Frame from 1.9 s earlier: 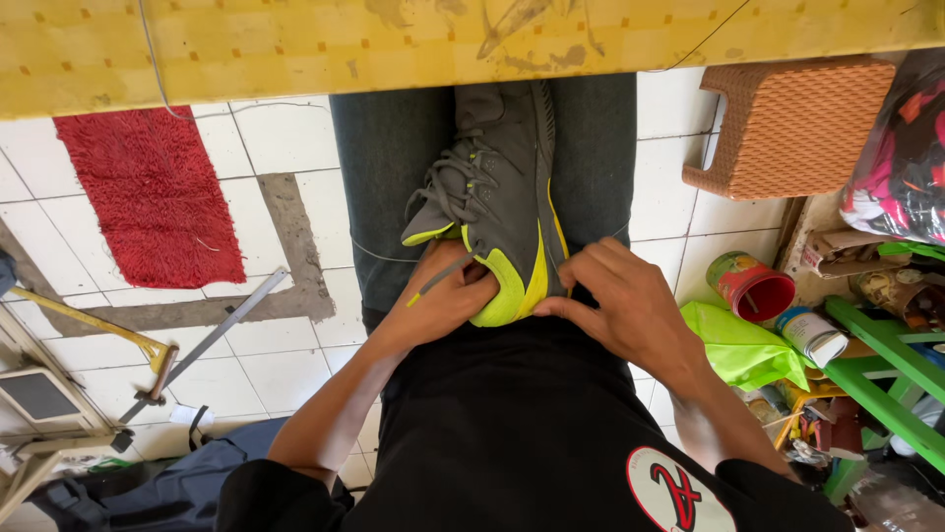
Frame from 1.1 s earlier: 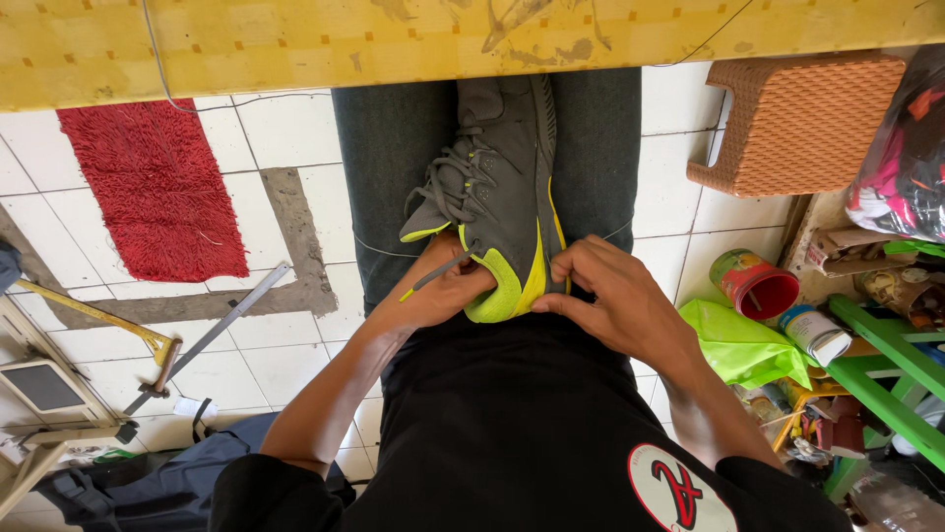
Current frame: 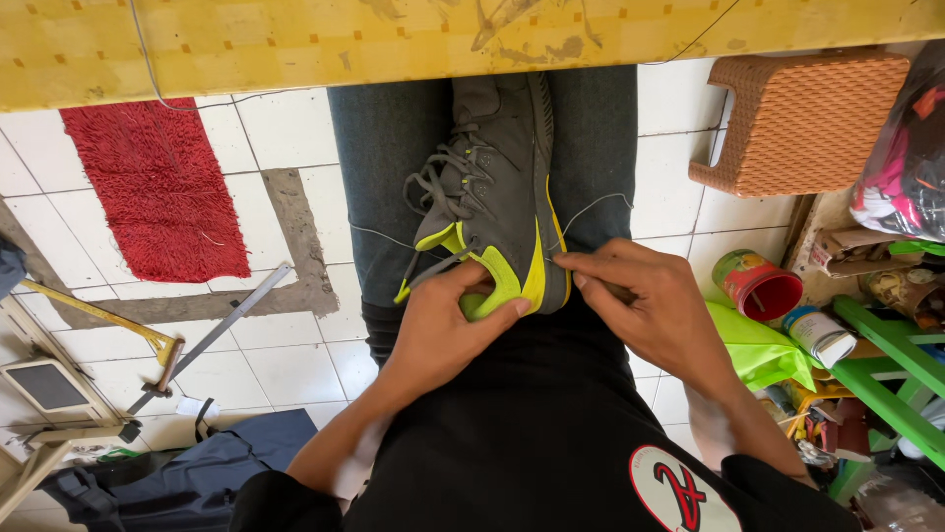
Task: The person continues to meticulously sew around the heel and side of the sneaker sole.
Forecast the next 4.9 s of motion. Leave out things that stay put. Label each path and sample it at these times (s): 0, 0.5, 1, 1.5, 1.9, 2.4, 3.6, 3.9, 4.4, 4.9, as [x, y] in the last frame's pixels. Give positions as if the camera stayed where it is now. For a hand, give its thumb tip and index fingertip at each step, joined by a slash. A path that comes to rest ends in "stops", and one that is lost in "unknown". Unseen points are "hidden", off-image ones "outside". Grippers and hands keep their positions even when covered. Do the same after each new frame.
stitching awl: [594, 275] [586, 278] [586, 275] [581, 271] [577, 267] [568, 264] hidden hidden [656, 217] hidden
thin gray sewing thread: [594, 204] [594, 204] [594, 204] [594, 204] [594, 204] [594, 204] [590, 196] [590, 193] [604, 232] [590, 257]
left hand: [528, 302]/[504, 290] [506, 304]/[503, 294] [505, 303]/[501, 292] [509, 308]/[505, 302] [491, 306]/[488, 299] [504, 300]/[504, 289] [505, 251]/[486, 285] [504, 261]/[476, 297] [494, 272]/[483, 293] [476, 256]/[466, 292]
right hand: [578, 271]/[555, 257] [575, 277]/[548, 266] [577, 272]/[551, 263] [562, 268]/[555, 276] [558, 263]/[543, 269] [543, 255]/[539, 261] [572, 261]/[565, 258] [566, 256]/[569, 261] [658, 215]/[656, 214] [608, 248]/[595, 266]

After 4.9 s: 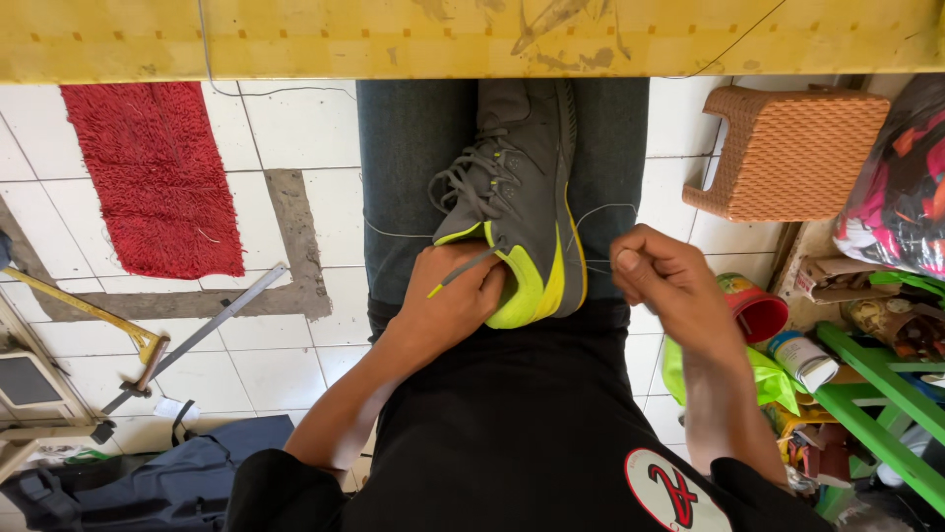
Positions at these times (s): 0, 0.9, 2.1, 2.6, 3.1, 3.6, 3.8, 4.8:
stitching awl: hidden hidden hidden hidden hidden [668, 263] [639, 239] [599, 283]
thin gray sewing thread: [600, 262] [613, 251] [627, 232] [610, 245] [610, 244] [612, 231] [604, 184] [598, 183]
left hand: [491, 254]/[480, 289] [478, 267]/[481, 273] [490, 274]/[491, 284] [495, 271]/[514, 272] [505, 274]/[522, 259] [496, 268]/[470, 307] [448, 278]/[434, 253] [524, 312]/[520, 284]
right hand: [620, 251]/[606, 269] [696, 269]/[697, 271] [552, 303]/[563, 249] [549, 302]/[582, 300] [550, 303]/[584, 301] [673, 214]/[703, 189] [658, 207]/[671, 200] [591, 281]/[571, 270]

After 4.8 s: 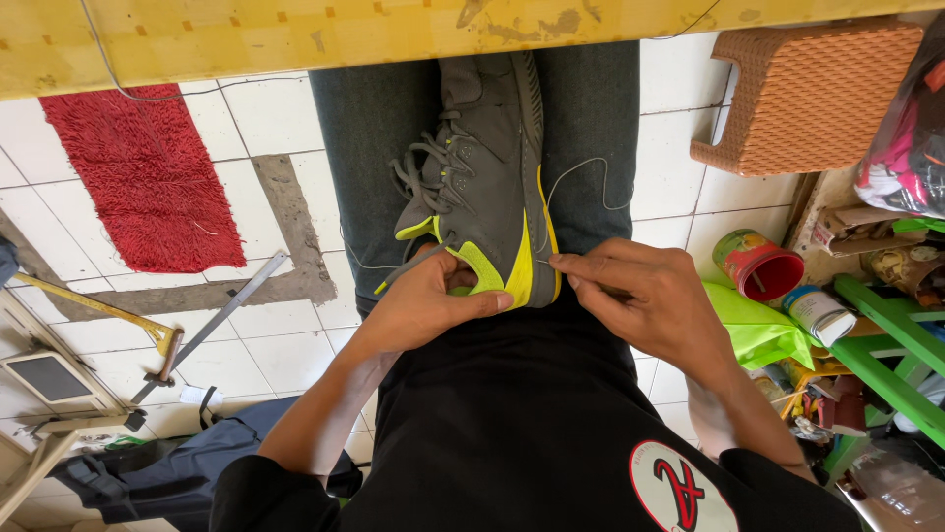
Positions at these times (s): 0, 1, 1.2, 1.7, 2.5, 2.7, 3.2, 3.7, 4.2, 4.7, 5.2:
stitching awl: [582, 275] [579, 268] [582, 267] [573, 263] [608, 246] [615, 243] [635, 233] [644, 241] [598, 236] [635, 256] hidden
thin gray sewing thread: [585, 163] [585, 163] [585, 163] [585, 163] [578, 150] [575, 151] [597, 231] [599, 233] [574, 160] [580, 252] [575, 226]
left hand: [506, 306]/[503, 274] [507, 301]/[498, 279] [509, 292]/[502, 283] [499, 303]/[501, 278] [502, 247]/[496, 271] [504, 261]/[488, 280] [504, 250]/[505, 279] [489, 247]/[493, 269] [447, 234]/[449, 258] [450, 235]/[447, 255] [455, 240]/[464, 251]
right hand: [573, 272]/[551, 262] [563, 267]/[550, 270] [558, 267]/[548, 271] [546, 261]/[546, 261] [572, 247]/[571, 247] [573, 247]/[574, 248] [610, 232]/[642, 224] [649, 221]/[635, 239] [565, 224]/[548, 212] [620, 271]/[619, 283] [668, 203]/[680, 141]

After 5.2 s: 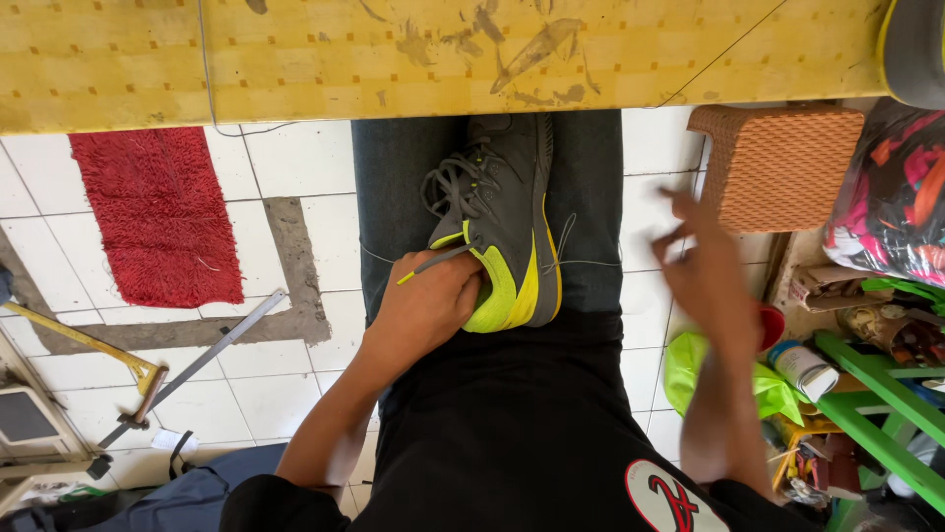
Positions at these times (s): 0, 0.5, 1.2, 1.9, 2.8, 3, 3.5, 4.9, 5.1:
stitching awl: hidden hidden hidden hidden [631, 288] [593, 301] [586, 299] [567, 299] [567, 292]
thin gray sewing thread: [577, 262] [549, 281] [563, 272] [561, 292] [586, 233] stops
left hand: [471, 270]/[478, 281] [327, 291]/[324, 312] [510, 278]/[488, 303] [494, 277]/[471, 305] [534, 316]/[513, 296] [521, 314]/[513, 304] [519, 314]/[509, 312] [517, 303]/[493, 313] [518, 301]/[501, 307]
right hand: [657, 245]/[665, 194] [534, 302]/[579, 316] [545, 310]/[568, 279] [537, 311]/[561, 297] [613, 276]/[594, 245] [582, 298]/[556, 282] [574, 297]/[555, 285] [539, 286]/[549, 295] [541, 286]/[549, 292]

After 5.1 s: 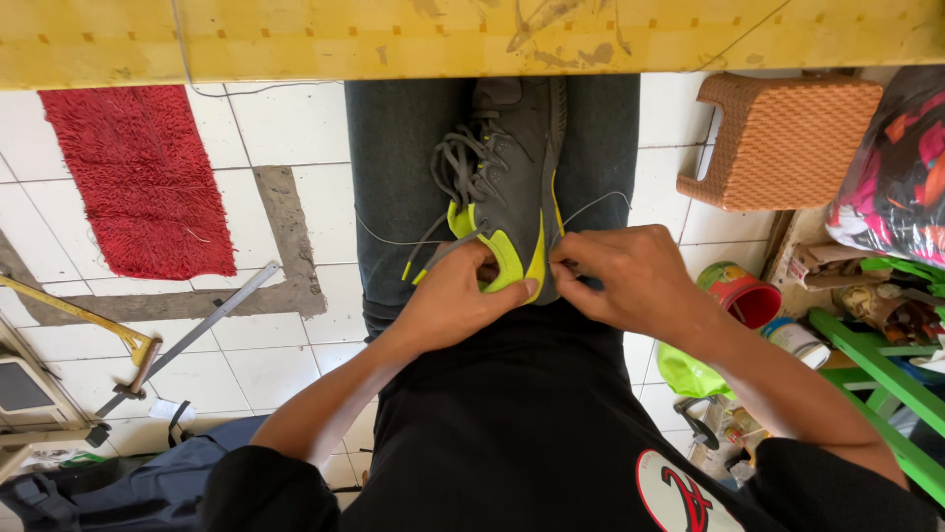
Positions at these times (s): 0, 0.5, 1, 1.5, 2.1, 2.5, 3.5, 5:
stitching awl: [579, 272] hidden hidden hidden [647, 284] [687, 275] hidden hidden
thin gray sewing thread: [594, 202] [601, 192] [600, 191] [605, 191] [596, 252] [602, 250] [601, 234] [606, 242]
left hand: [527, 282]/[508, 287] [492, 301]/[499, 311] [519, 257]/[506, 276] [515, 262]/[510, 293] [496, 249]/[497, 269] [488, 244]/[491, 261] [487, 252]/[485, 267] [513, 254]/[491, 282]
right hand: [551, 266]/[560, 271] [588, 259]/[581, 260] [582, 255]/[585, 263] [583, 254]/[619, 258] [644, 241]/[625, 265] [641, 289]/[624, 264] [583, 287]/[631, 188] [547, 291]/[574, 277]

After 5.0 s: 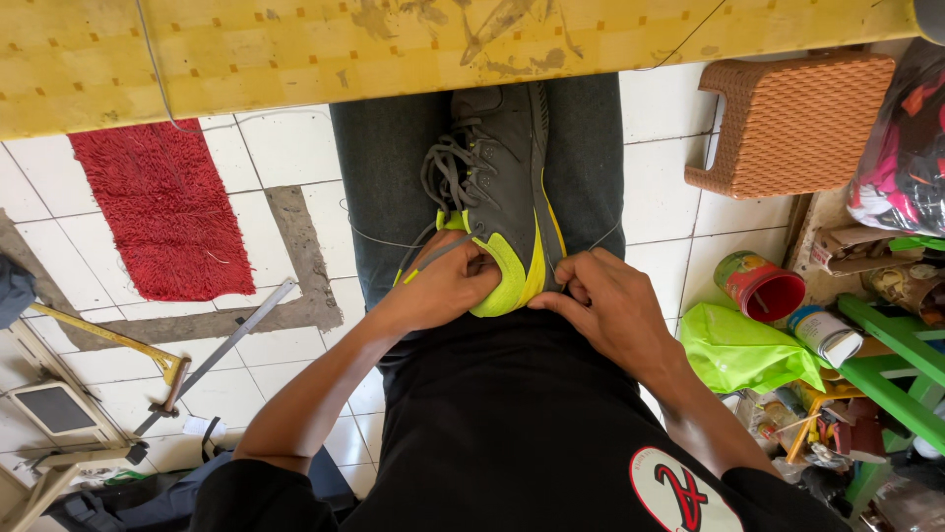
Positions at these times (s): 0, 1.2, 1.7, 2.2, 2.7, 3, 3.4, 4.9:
stitching awl: hidden [620, 290] [589, 296] [588, 292] [576, 280] [568, 281] [583, 260] hidden
thin gray sewing thread: [595, 244] [591, 228] [591, 228] [591, 228] [591, 228] [591, 228] [603, 212] [602, 205]
left hand: [500, 261]/[479, 289] [528, 299]/[512, 281] [508, 301]/[476, 304] [510, 300]/[501, 295] [512, 290]/[495, 294] [516, 288]/[497, 294] [488, 271]/[477, 271] [524, 252]/[533, 261]
right hand: [536, 295]/[562, 280] [586, 281]/[571, 252] [570, 290]/[551, 277] [574, 284]/[555, 275] [555, 275]/[553, 280] [540, 281]/[547, 277] [590, 265]/[593, 267] [587, 248]/[591, 252]

